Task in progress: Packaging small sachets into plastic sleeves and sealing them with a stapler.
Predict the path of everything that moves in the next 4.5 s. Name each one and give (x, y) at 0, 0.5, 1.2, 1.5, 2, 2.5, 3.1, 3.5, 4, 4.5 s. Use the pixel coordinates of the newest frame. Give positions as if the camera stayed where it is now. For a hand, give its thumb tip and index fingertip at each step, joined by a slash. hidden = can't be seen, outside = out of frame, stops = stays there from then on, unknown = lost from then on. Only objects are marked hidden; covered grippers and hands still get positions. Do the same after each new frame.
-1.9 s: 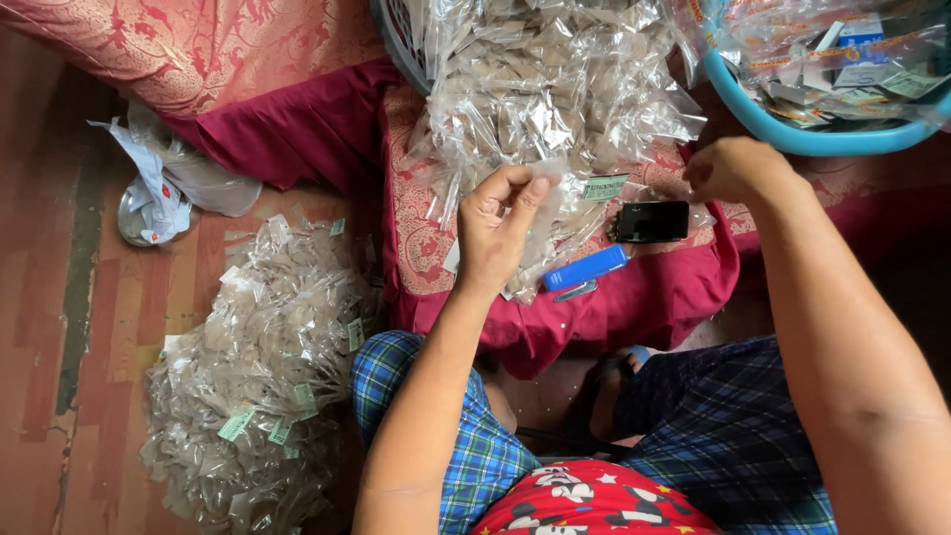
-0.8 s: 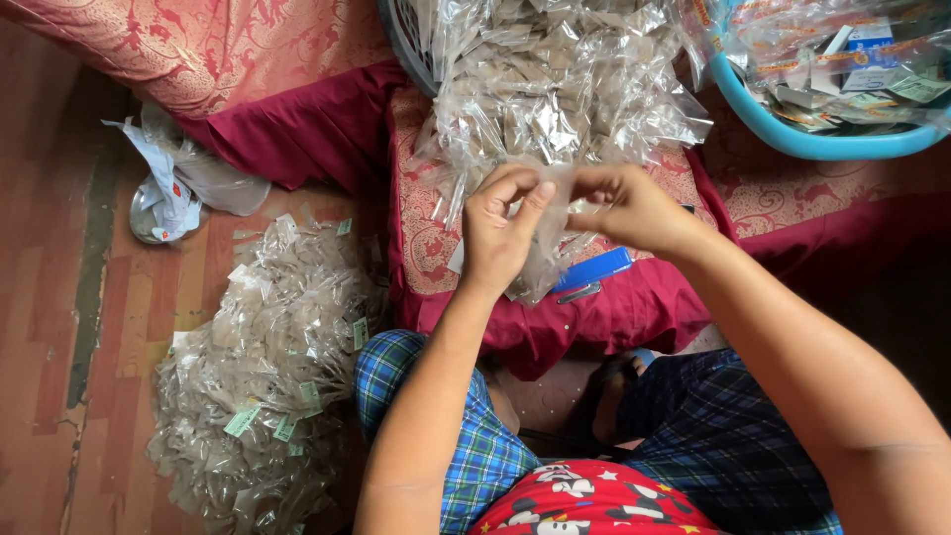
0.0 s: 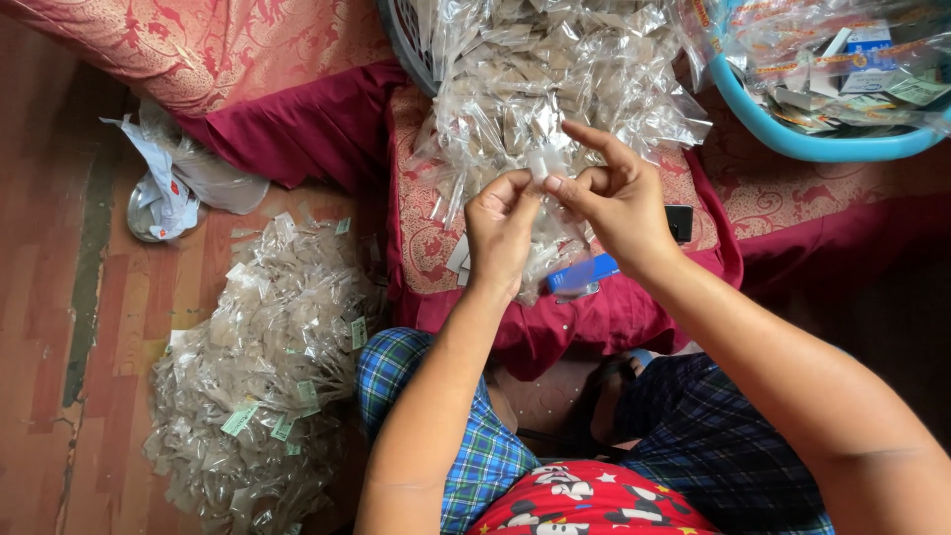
bunch of clear sachets: (550, 223) (561, 223) (539, 216) (549, 225) (598, 236) (592, 235) (542, 212) (553, 223) (557, 208) (678, 154)
left hand: (548, 175)/(555, 182) (553, 175)/(564, 184) (526, 175)/(533, 180) (539, 188)/(547, 188) (605, 213)/(600, 224) (596, 208)/(599, 210) (523, 166)/(533, 177) (555, 174)/(560, 179) (581, 201)/(568, 174) (608, 215)/(605, 208)
right hand: (547, 184)/(564, 130) (560, 164)/(560, 161) (672, 142)/(674, 138) (676, 118)/(677, 128) (575, 170)/(547, 162) (574, 142)/(582, 132) (541, 185)/(553, 125) (544, 165)/(545, 160) (542, 169)/(546, 159) (715, 51)/(698, 59)

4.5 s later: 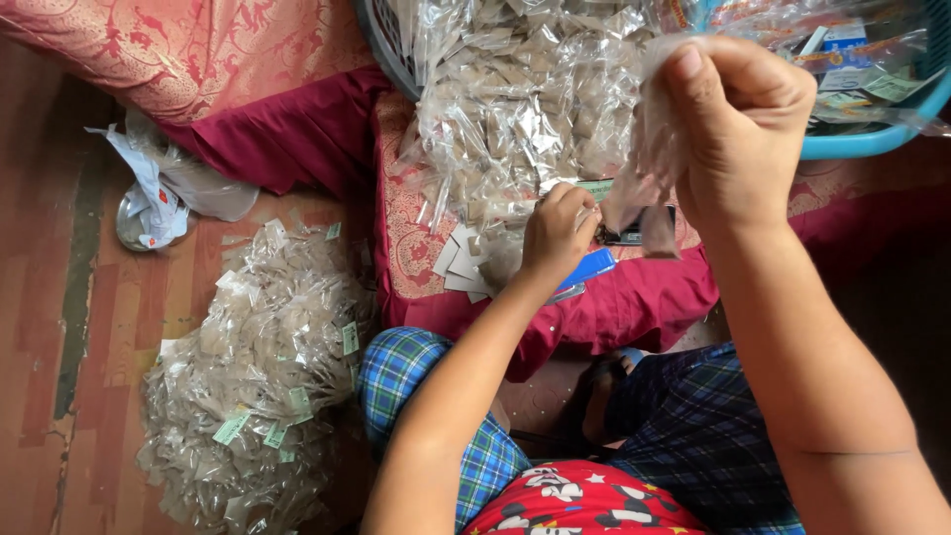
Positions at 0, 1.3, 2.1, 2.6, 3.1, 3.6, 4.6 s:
blue stapler: (587, 267) (587, 267) (587, 267) (577, 271) (681, 75) (639, 137) (629, 147)
bunch of clear sachets: (651, 156) (563, 215) (544, 213) (491, 181) (590, 218) (588, 227) (601, 245)
small paper label card: (594, 190) (549, 119) (539, 133) (475, 125) (602, 166) (584, 177) (598, 186)
left hand: (593, 216)/(589, 209) (549, 160)/(542, 152) (541, 162)/(533, 183) (474, 152)/(468, 184) (589, 197)/(584, 202) (581, 188)/(559, 223) (611, 213)/(599, 191)
right hand: (681, 56)/(667, 63) (547, 142)/(610, 47) (545, 151)/(552, 134) (577, 285)/(572, 260) (683, 56)/(654, 29) (670, 93)/(642, 132) (695, 66)/(628, 115)

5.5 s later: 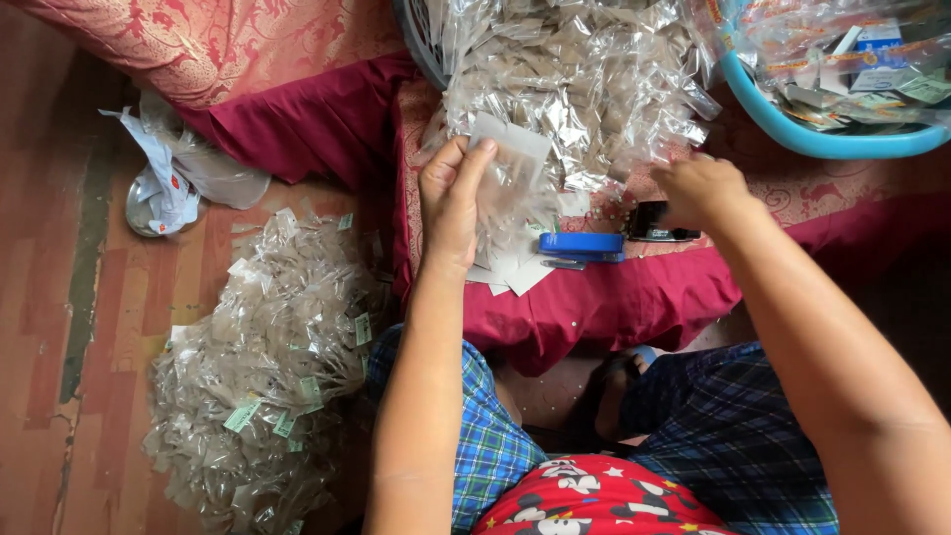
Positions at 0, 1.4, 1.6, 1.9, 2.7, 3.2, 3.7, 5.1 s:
black hole punch: (661, 223) (606, 194) (628, 185) (676, 219) (740, 194) stops
bunch of clear sachets: (508, 196) (537, 227) (547, 222) (515, 204) hidden hidden hidden hidden
small paper label card: (510, 140) (549, 173) (554, 169) (512, 144) hidden hidden hidden hidden
left hand: (487, 141)/(482, 164) (531, 163)/(536, 174) (534, 160)/(537, 174) (478, 141)/(482, 149) (433, 134)/(426, 120) (430, 77)/(434, 79) (443, 24)/(447, 7) (525, 110)/(530, 129)
right hand: (658, 226)/(657, 188) (602, 190)/(591, 170) (618, 180)/(602, 156) (666, 231)/(658, 205) (641, 196)/(643, 164) (646, 174)/(650, 146) (639, 130)/(629, 116) (543, 212)/(529, 203)

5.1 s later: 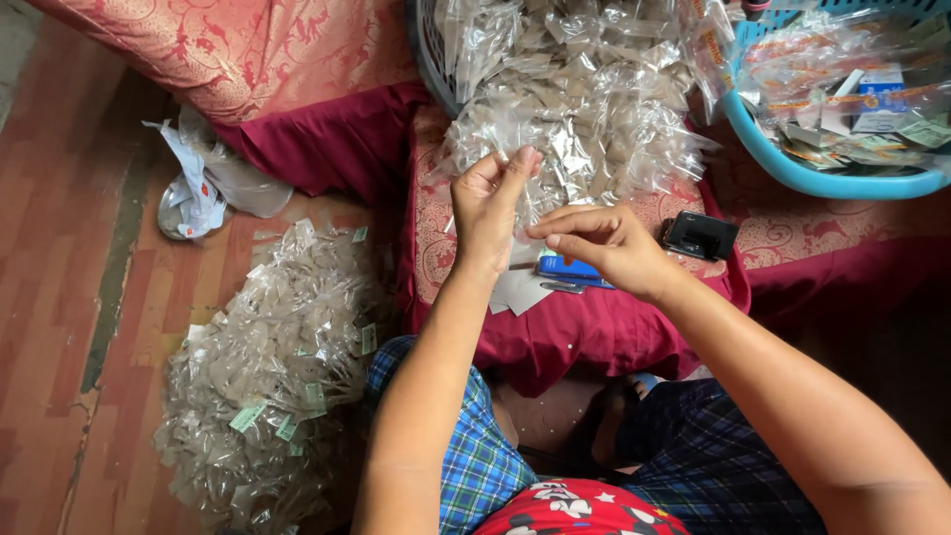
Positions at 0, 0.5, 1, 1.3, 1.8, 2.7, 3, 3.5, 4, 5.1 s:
bunch of clear sachets: (520, 193) (578, 239) (581, 226) (588, 233) (585, 246) (563, 228) (561, 223) (604, 247) (584, 266) (562, 216)
left hand: (531, 147)/(536, 164) (614, 212)/(599, 239) (577, 191)/(581, 160) (589, 204)/(567, 141) (607, 211)/(604, 180) (572, 188)/(581, 196) (568, 191)/(580, 195) (613, 233)/(623, 229) (614, 214)/(624, 211) (549, 174)/(559, 177)
right hand: (545, 241)/(533, 232) (577, 197)/(586, 184) (592, 194)/(591, 191) (594, 186)/(593, 187) (600, 185)/(650, 92) (687, 166)/(662, 163) (685, 174)/(670, 172) (660, 152)/(627, 157) (650, 115)/(661, 63) (559, 188)/(572, 136)

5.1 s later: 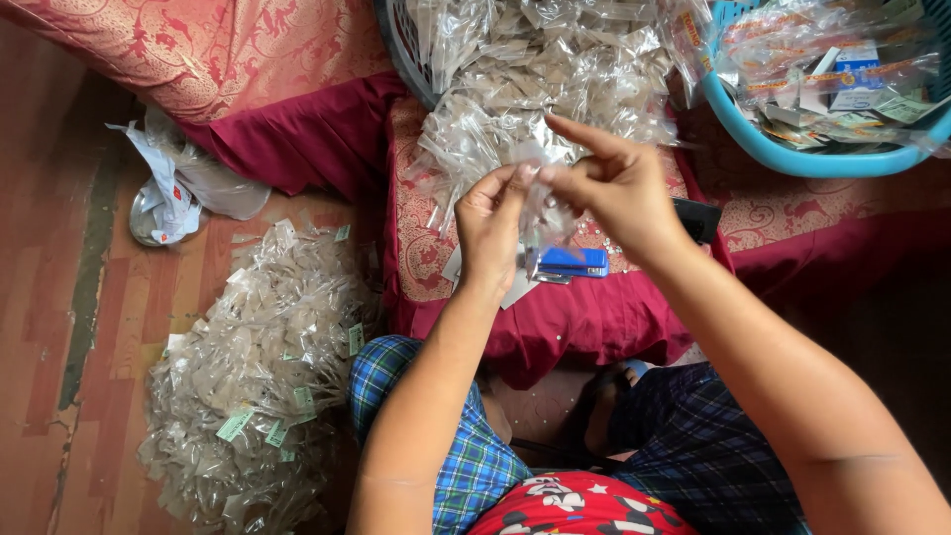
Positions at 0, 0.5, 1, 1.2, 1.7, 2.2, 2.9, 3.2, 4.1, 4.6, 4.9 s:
bunch of clear sachets: (541, 208) (554, 218) (579, 209) (584, 208) (538, 199) (536, 204) (555, 215) (557, 215) (565, 202) (539, 230) (555, 209)
left hand: (526, 166)/(537, 168) (550, 169)/(558, 188) (587, 197)/(591, 205) (594, 205)/(600, 210) (519, 168)/(529, 162) (532, 174)/(546, 173) (539, 177)/(557, 184) (562, 178)/(571, 195) (536, 176)/(549, 178) (527, 166)/(538, 169) (547, 175)/(562, 177)
right hand: (537, 180)/(547, 125) (550, 165)/(552, 157) (554, 149)/(565, 132) (553, 155)/(561, 144) (581, 145)/(590, 147) (545, 171)/(540, 166) (561, 172)/(559, 158) (549, 156)/(554, 162) (569, 154)/(575, 115) (542, 218)/(556, 120) (549, 173)/(556, 143)

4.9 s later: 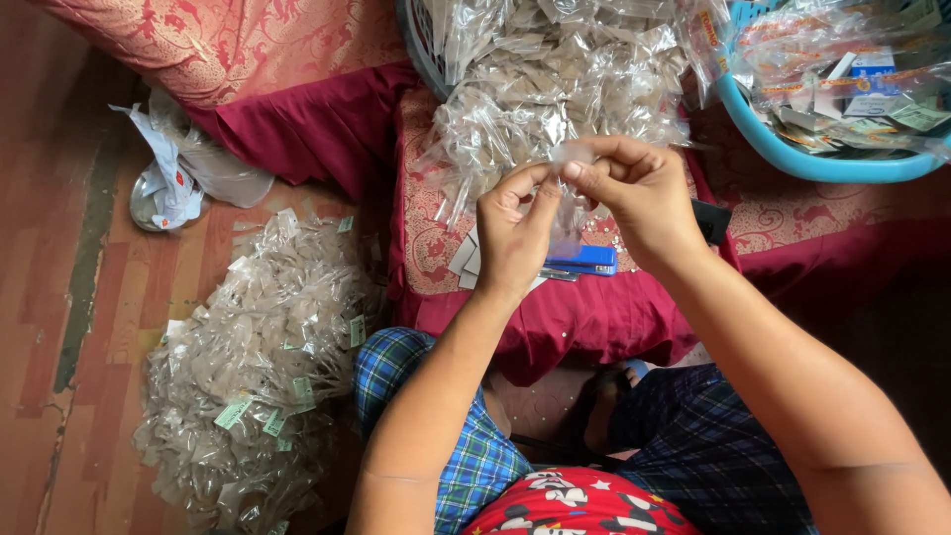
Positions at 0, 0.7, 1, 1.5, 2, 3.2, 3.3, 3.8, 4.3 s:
bunch of clear sachets: (568, 205) (565, 206) (573, 215) (683, 176) (738, 144) (574, 228) (568, 221) (567, 219) (559, 210)
small paper label card: hidden hidden hidden hidden (522, 133) (538, 147) (550, 139) (560, 145) (553, 156)
left hand: (561, 170)/(576, 173) (572, 193)/(562, 161) (591, 201)/(588, 189) (553, 238)/(556, 213) (510, 127)/(540, 120) (543, 158)/(534, 157) (543, 159)/(541, 172) (555, 158)/(555, 176) (575, 167)/(571, 174)
right hand: (562, 169)/(570, 138) (573, 160)/(575, 144) (588, 170)/(580, 179) (727, 82)/(723, 87) (826, 34)/(816, 28) (569, 158)/(589, 113) (562, 150)/(629, 70) (576, 148)/(584, 143) (567, 152)/(571, 160)

